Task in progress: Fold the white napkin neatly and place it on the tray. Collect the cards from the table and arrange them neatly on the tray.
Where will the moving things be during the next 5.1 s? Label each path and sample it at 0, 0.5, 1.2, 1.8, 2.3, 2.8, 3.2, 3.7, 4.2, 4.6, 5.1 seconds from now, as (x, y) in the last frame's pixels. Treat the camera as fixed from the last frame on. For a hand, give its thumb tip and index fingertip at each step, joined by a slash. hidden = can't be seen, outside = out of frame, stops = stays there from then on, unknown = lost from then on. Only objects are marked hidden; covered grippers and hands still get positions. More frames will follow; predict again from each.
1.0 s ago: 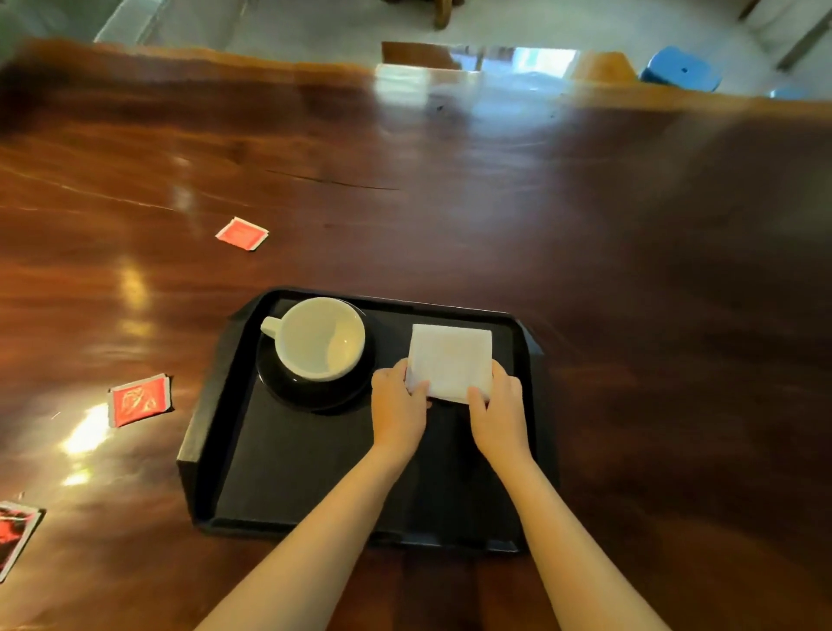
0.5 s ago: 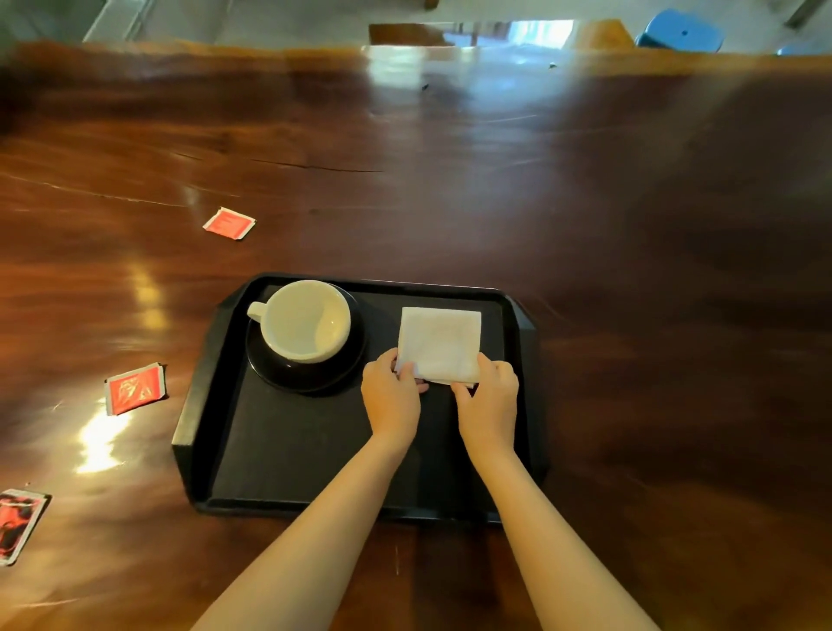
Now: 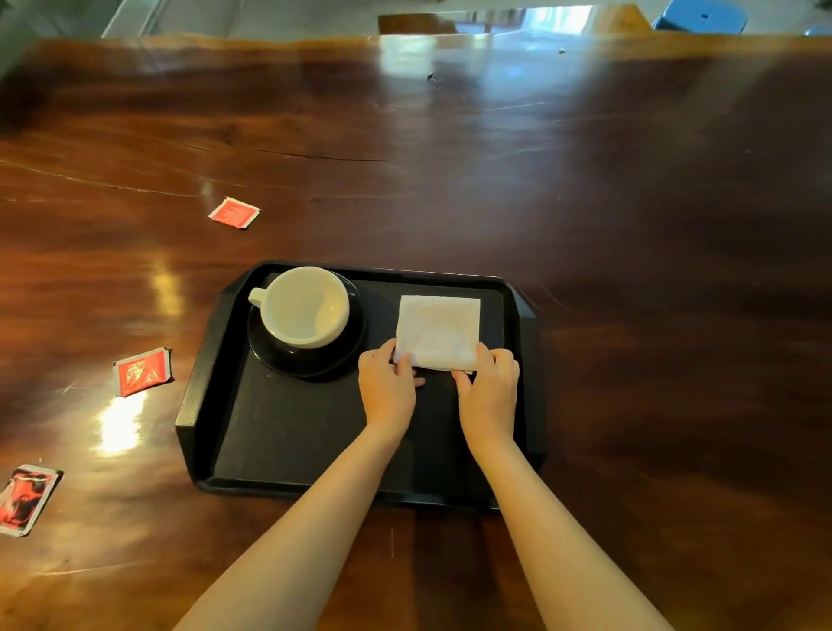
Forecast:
red and black card: (26, 500) (26, 500) (26, 500) (26, 500) (26, 496) (15, 466) (12, 398) (49, 331) (71, 335) (97, 335) (90, 330)
red and black card: (143, 371) (143, 371) (143, 371) (143, 371) (143, 371) (135, 378) (73, 356) (107, 299) (114, 310) (130, 310) (107, 309)
red and black card: (234, 213) (234, 213) (234, 213) (234, 213) (234, 213) (234, 213) (234, 213) (234, 213) (234, 213) (234, 213) (215, 225)
left hand: (403, 349)/(394, 334) (408, 352)/(399, 335) (422, 348)/(414, 308) (299, 425)/(307, 396) (57, 491)/(28, 438) (38, 465)/(39, 451) (18, 381)/(51, 372) (55, 317)/(77, 307) (73, 289)/(117, 302) (114, 309)/(138, 309) (98, 311)/(112, 303)
right hand: (458, 366)/(475, 343) (462, 364)/(474, 346) (448, 353)/(467, 310) (356, 436)/(354, 395) (143, 419)/(152, 405) (140, 384)/(140, 365) (65, 362)/(81, 340) (111, 289)/(117, 277) (110, 288)/(95, 272) (128, 243)/(132, 233) (218, 233)/(232, 207)

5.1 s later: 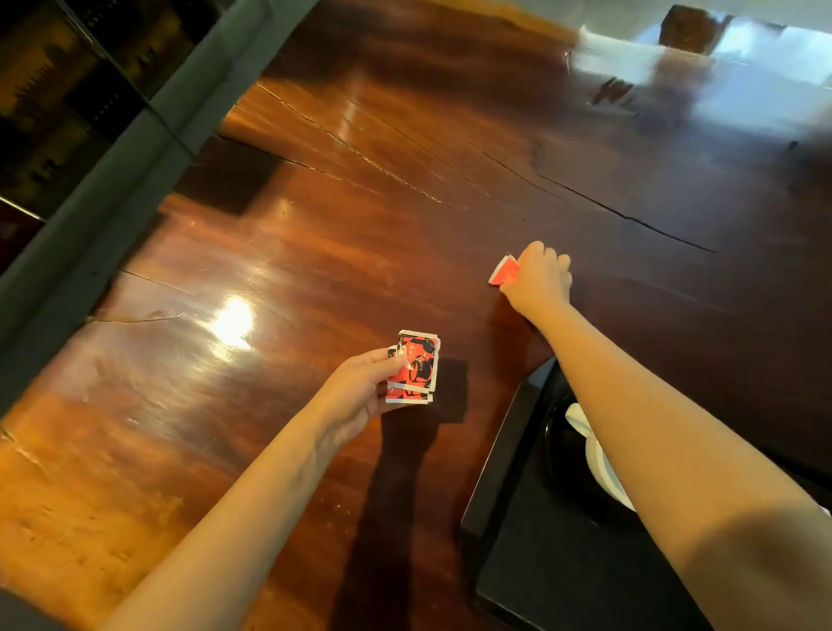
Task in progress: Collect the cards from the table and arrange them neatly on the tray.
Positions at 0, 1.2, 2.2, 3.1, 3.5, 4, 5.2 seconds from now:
red and black card: (410, 392) outside (617, 609) (620, 616) (623, 617) (613, 612) (617, 611)
red and black card: (415, 360) (504, 545) (635, 601) (638, 613) (637, 612) (626, 613) (633, 609)
red and black card: (507, 272) (550, 593) (658, 627) outside outside outside outside
left hand: (407, 359)/(423, 357) (514, 576)/(531, 558) (604, 573)/(607, 544) outside/(631, 564) (622, 630)/(634, 561) (601, 624)/(639, 557) (621, 626)/(613, 553)
right hand: (506, 281)/(528, 254) (562, 591)/(572, 567) (661, 607)/(661, 572) (680, 615)/(701, 586) outside/(688, 582) outside/(676, 591) outside/(671, 576)

